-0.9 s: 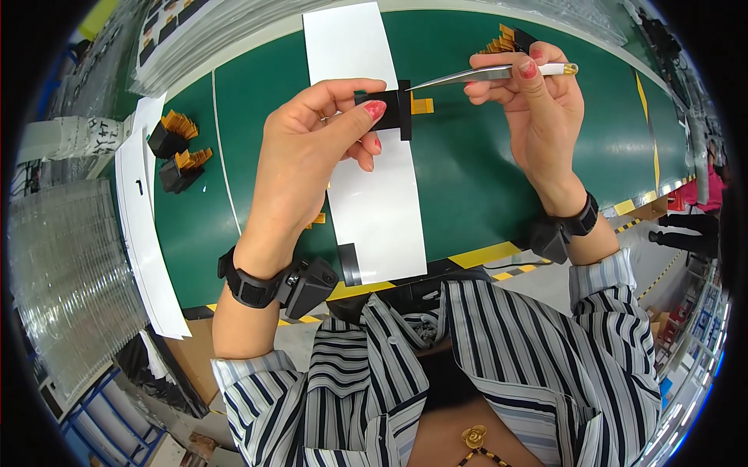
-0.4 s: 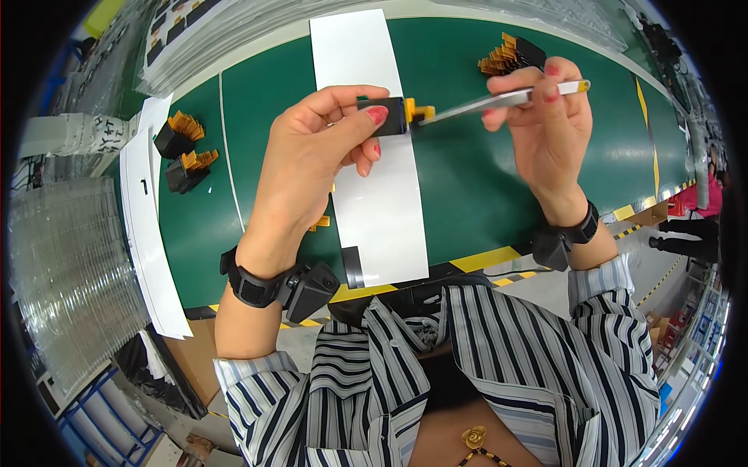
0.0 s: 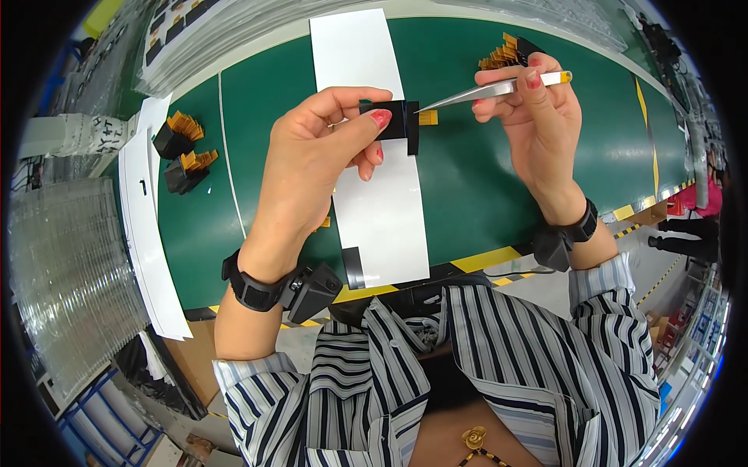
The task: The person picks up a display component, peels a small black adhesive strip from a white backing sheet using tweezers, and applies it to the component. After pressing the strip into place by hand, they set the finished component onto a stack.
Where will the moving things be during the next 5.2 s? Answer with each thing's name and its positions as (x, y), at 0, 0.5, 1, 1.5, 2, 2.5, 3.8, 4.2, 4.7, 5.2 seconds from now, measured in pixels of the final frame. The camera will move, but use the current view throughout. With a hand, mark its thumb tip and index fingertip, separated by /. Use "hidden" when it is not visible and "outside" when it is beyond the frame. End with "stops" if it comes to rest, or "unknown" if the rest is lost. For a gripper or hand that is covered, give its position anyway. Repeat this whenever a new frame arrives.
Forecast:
metal tweezers: (498, 89) (498, 85) (524, 160) (502, 145) (496, 152) hidden (439, 240) (463, 232) (473, 212) (478, 182)
black display component with orange ribbon: (392, 120) (394, 123) (390, 107) (427, 128) (426, 137) (538, 50) (532, 51) stops
black adhesive strip: (413, 127) (414, 125) (396, 89) (428, 116) (429, 129) hidden hidden hidden hidden hidden
black display component with orange ribbon: hidden hidden hidden (287, 222) (287, 222) (287, 222) (287, 222) (294, 217) (302, 244) (326, 262)
black adhesive strip: (356, 267) (356, 267) (356, 267) (356, 267) (356, 267) (356, 267) (363, 272) (388, 274) (391, 261) (393, 250)
left hand: (379, 115)/(389, 98) (387, 121)/(394, 106) (379, 110)/(372, 103) (415, 134)/(402, 123) (417, 143)/(410, 129) (404, 133)/(401, 99) (359, 283)/(360, 269) (289, 224)/(281, 200) (300, 250)/(293, 226) (317, 253)/(302, 242)
right hand: (540, 73)/(518, 61) (539, 73)/(517, 61) (497, 129)/(481, 108) (451, 130)/(449, 117) (449, 137)/(447, 127) (564, 44)/(551, 38) (438, 226)/(425, 224) (470, 221)/(456, 219) (483, 203)/(467, 202) (496, 164)/(480, 144)

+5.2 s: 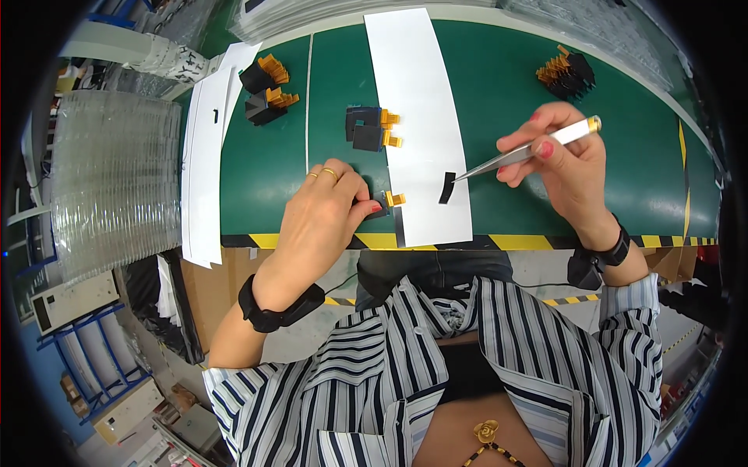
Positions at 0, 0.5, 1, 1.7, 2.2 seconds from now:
metal tweezers: (526, 152) (526, 129) (571, 115) (556, 96) (560, 91)
black display component with orange ribbon: (379, 203) (384, 212) (437, 65) (456, 93) (459, 95)
black adhesive strip: (446, 188) (455, 166) (498, 112) (476, 94) (479, 94)
left hand: (368, 205)/(358, 189) (377, 223)/(368, 204) (431, 76)/(437, 58) (450, 103)/(458, 83) (454, 105)/(462, 86)
right hand: (542, 137)/(530, 121) (539, 121)/(532, 102) (602, 111)/(599, 93) (580, 90)/(581, 80) (584, 84)/(585, 80)

